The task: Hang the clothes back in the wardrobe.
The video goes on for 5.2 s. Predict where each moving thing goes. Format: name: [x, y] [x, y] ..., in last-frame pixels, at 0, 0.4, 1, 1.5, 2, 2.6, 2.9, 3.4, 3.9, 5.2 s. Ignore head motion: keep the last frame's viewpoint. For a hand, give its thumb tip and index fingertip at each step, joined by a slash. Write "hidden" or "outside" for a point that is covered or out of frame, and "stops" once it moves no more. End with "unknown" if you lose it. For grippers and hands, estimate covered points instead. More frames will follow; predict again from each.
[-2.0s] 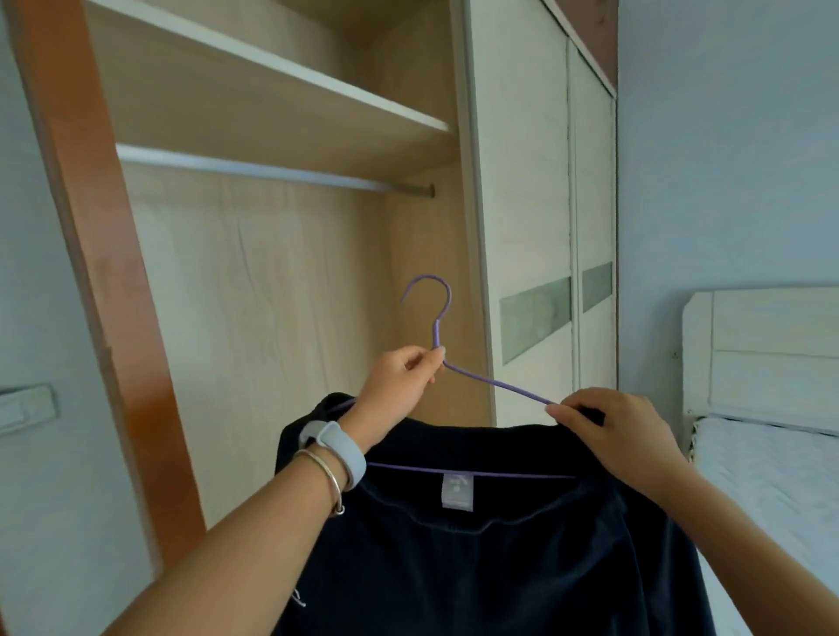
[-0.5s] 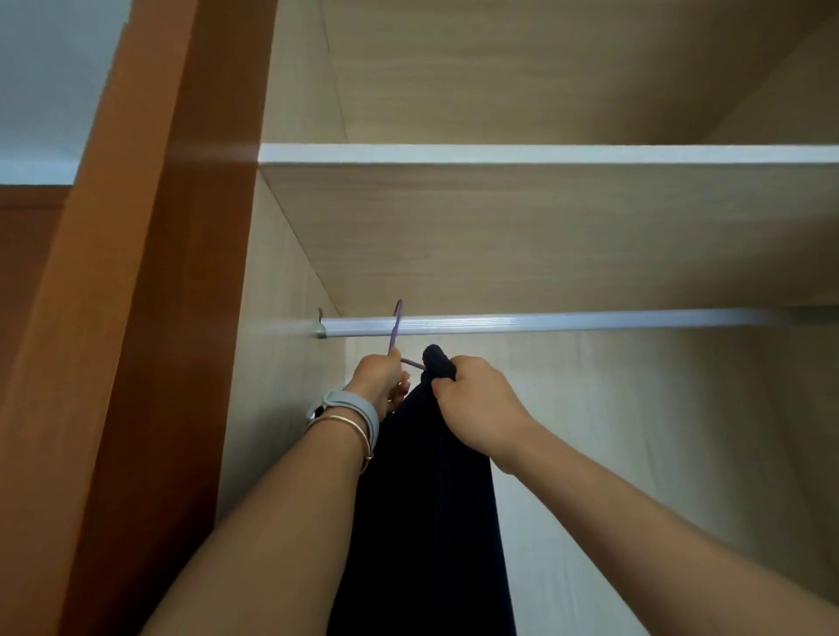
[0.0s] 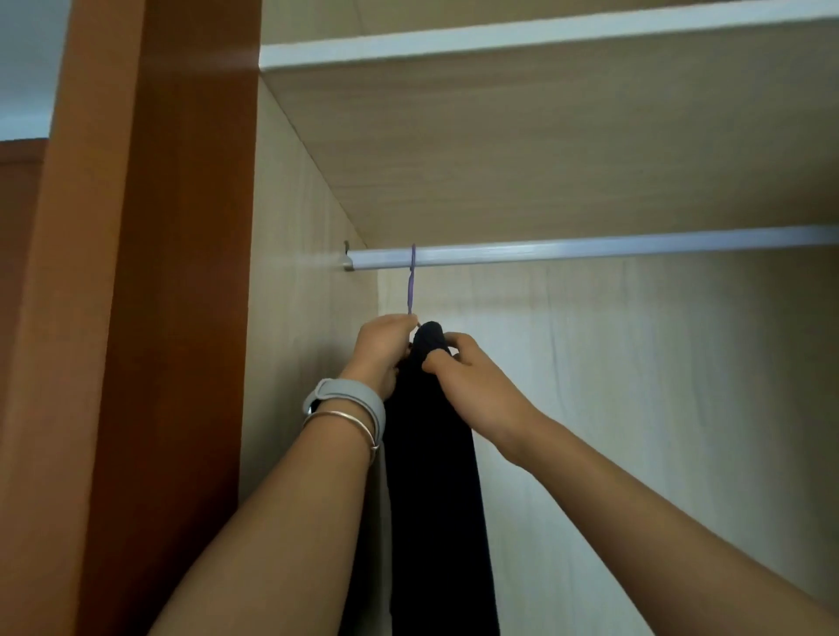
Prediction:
black shorts on purple hanger: [439, 505] [439, 531] [429, 619] outside stops
left hand: [416, 317]/[426, 326] [402, 365]/[388, 383] [390, 475]/[367, 467] unknown
right hand: [423, 351]/[420, 339] [415, 388]/[391, 364] [397, 481]/[384, 436] unknown

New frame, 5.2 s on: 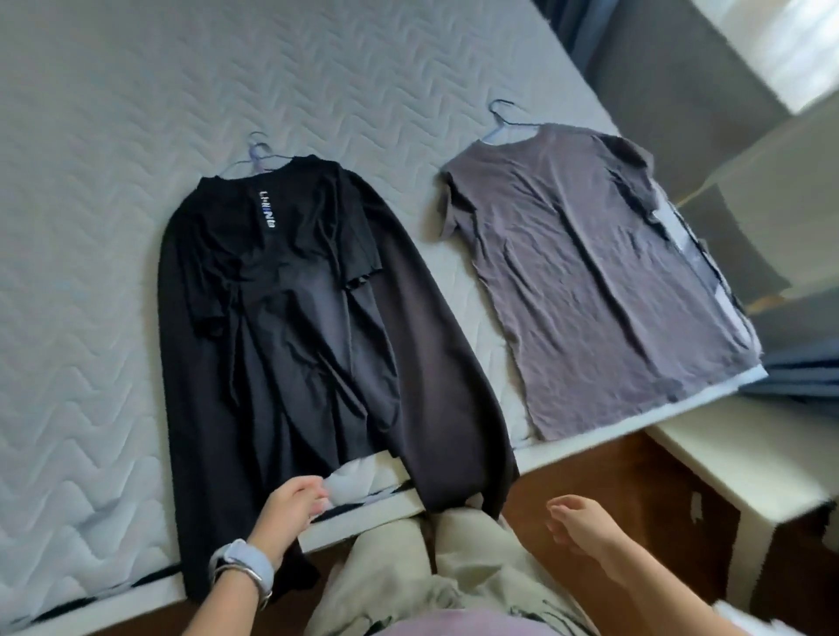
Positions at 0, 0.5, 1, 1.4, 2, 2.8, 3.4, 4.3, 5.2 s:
black Li-Ning T-shirt on blue hanger: [288, 308] [288, 308] [315, 279] [308, 267] [283, 287] outside outside outside outside
left hand: [317, 489]/[328, 486] [277, 271]/[271, 268] [288, 250]/[276, 239] [290, 249]/[278, 238] [191, 139]/[191, 139] unknown
right hand: [555, 511]/[543, 515] [376, 251]/[371, 258] [293, 162]/[295, 145] [271, 152]/[272, 159] [200, 166]/[185, 180] unknown

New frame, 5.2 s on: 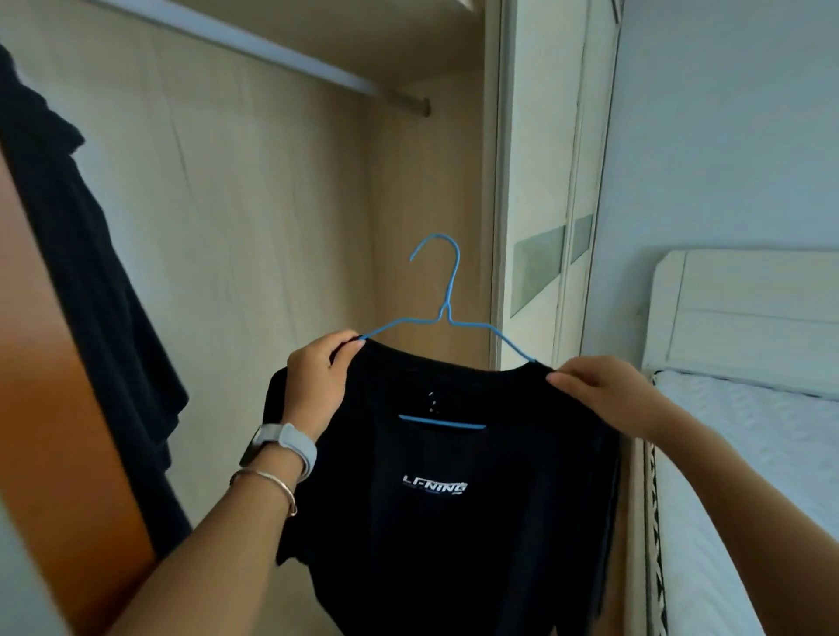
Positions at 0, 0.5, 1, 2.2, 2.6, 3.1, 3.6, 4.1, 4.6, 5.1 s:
black Li-Ning T-shirt on blue hanger: [439, 511] [436, 352] [388, 246] [384, 258] [375, 260] [389, 349] [389, 349] hidden hidden hidden
left hand: [356, 337]/[354, 331] [362, 244]/[362, 249] [385, 121]/[391, 128] [387, 135]/[389, 137] [368, 250]/[372, 245] unknown
right hand: [547, 376]/[548, 393] [500, 253]/[498, 269] [423, 131]/[420, 142] [412, 159]/[409, 160] [426, 229]/[428, 219] [499, 521]/[491, 523] [512, 618]/[520, 622] outside outside unknown

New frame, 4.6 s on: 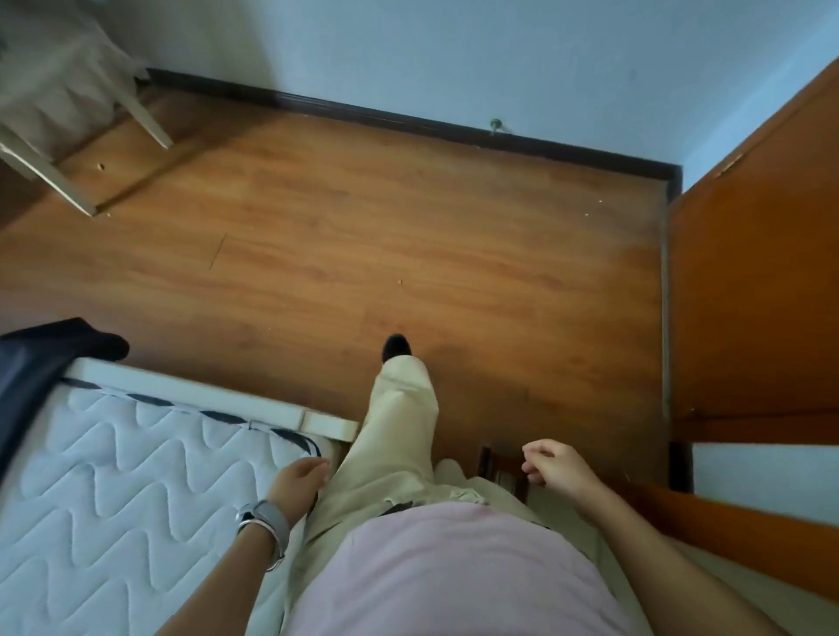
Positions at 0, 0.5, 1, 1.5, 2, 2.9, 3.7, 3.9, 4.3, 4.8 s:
left hand: [324, 468]/[331, 468] [213, 315]/[225, 322] [145, 271]/[143, 259] [8, 264]/[22, 267] outside outside outside outside outside outside
right hand: [526, 448]/[519, 452] [411, 245]/[411, 258] [260, 128]/[269, 140] outside/[5, 111] outside outside outside outside outside outside

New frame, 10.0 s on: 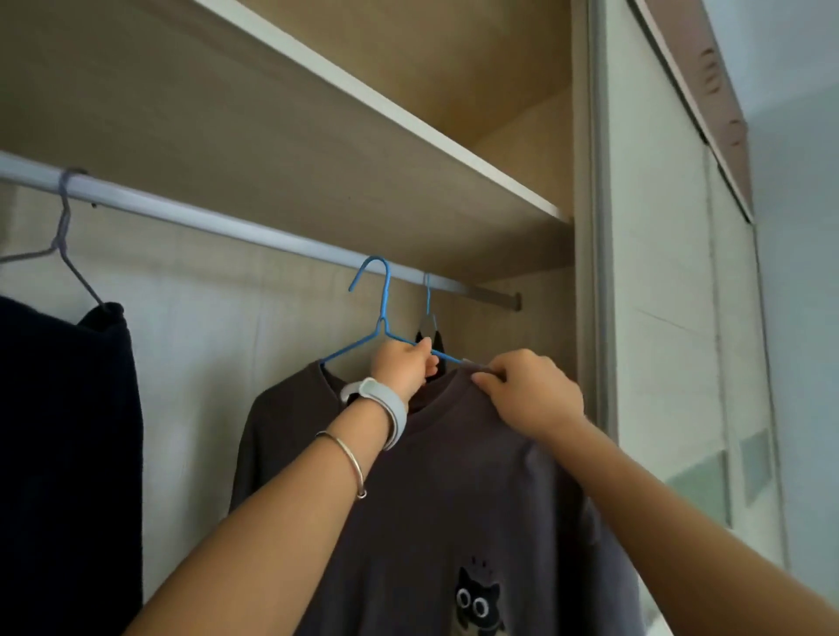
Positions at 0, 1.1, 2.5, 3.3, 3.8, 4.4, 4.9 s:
gray cat-print T-shirt on blue hanger: [439, 525] [412, 473] outside hidden hidden hidden hidden
left hand: [425, 338]/[439, 355] [411, 330]/[409, 337] unknown
right hand: [476, 371]/[483, 384] [433, 362]/[431, 373] outside unknown

